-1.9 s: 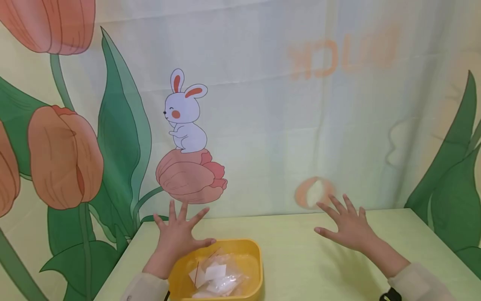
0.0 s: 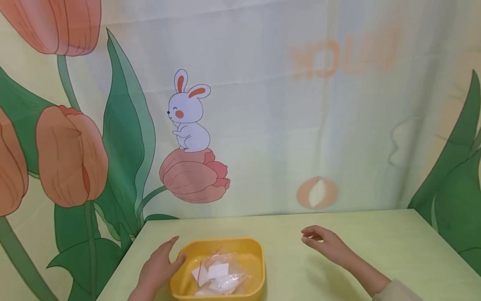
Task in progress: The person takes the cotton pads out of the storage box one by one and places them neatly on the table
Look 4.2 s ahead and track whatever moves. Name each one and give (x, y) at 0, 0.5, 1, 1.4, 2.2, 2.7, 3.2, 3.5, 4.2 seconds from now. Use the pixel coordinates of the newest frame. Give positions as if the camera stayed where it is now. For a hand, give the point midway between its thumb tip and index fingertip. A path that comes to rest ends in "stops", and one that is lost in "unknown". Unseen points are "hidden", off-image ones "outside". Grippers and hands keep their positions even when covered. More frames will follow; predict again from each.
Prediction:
left hand: (184, 236) (177, 237) (179, 239) (180, 243) (182, 247) stops
right hand: (289, 226) (274, 227) (254, 223) (238, 227) (224, 235) (224, 240) (223, 246) (225, 249) (229, 242)

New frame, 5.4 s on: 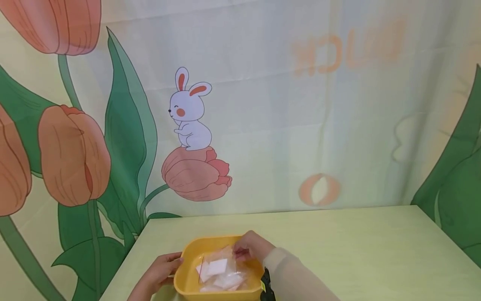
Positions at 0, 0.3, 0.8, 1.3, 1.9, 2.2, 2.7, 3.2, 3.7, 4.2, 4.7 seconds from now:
small clear zip bag with white cotton pad: (218, 264) (219, 264) (220, 260) (227, 251) (235, 241) (241, 240) (263, 241) (293, 244) (310, 258) (319, 267) (320, 267)
right hand: (228, 240) (227, 237) (226, 232) (231, 225) (236, 217) (243, 217) (265, 220) (290, 224) (306, 237) (316, 243) (319, 245)

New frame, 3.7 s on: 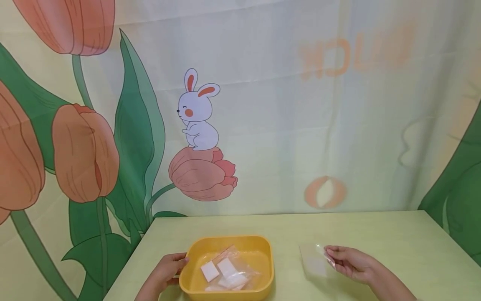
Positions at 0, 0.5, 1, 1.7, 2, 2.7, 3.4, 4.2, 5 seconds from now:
small clear zip bag with white cotton pad: (316, 261) (324, 269) (327, 270) stops
right hand: (311, 240) (322, 246) (324, 248) (331, 253) (331, 254) (331, 251) (309, 220) (267, 212) (234, 222)

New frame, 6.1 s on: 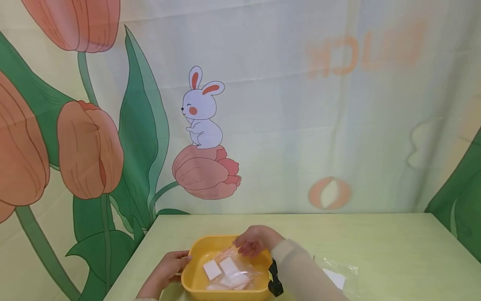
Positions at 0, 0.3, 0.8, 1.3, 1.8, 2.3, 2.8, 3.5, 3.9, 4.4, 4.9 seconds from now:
larger clear bag with white cotton pad: (227, 271) (227, 271) (227, 270) (227, 269) (230, 266) (235, 262) (240, 260) (253, 253) (262, 250) (279, 250) (302, 251)
right hand: (230, 236) (232, 241) (232, 248) (232, 248) (231, 241) (232, 234) (234, 231) (244, 223) (254, 224) (270, 223) (290, 223)

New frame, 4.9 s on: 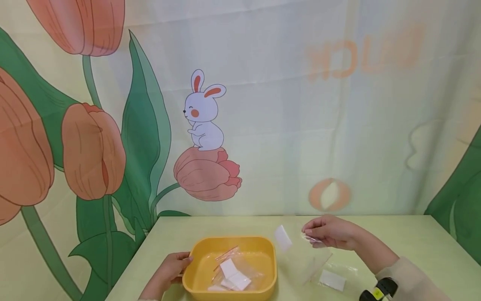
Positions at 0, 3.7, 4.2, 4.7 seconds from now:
larger clear bag with white cotton pad: (302, 253) hidden (363, 270) (363, 270)

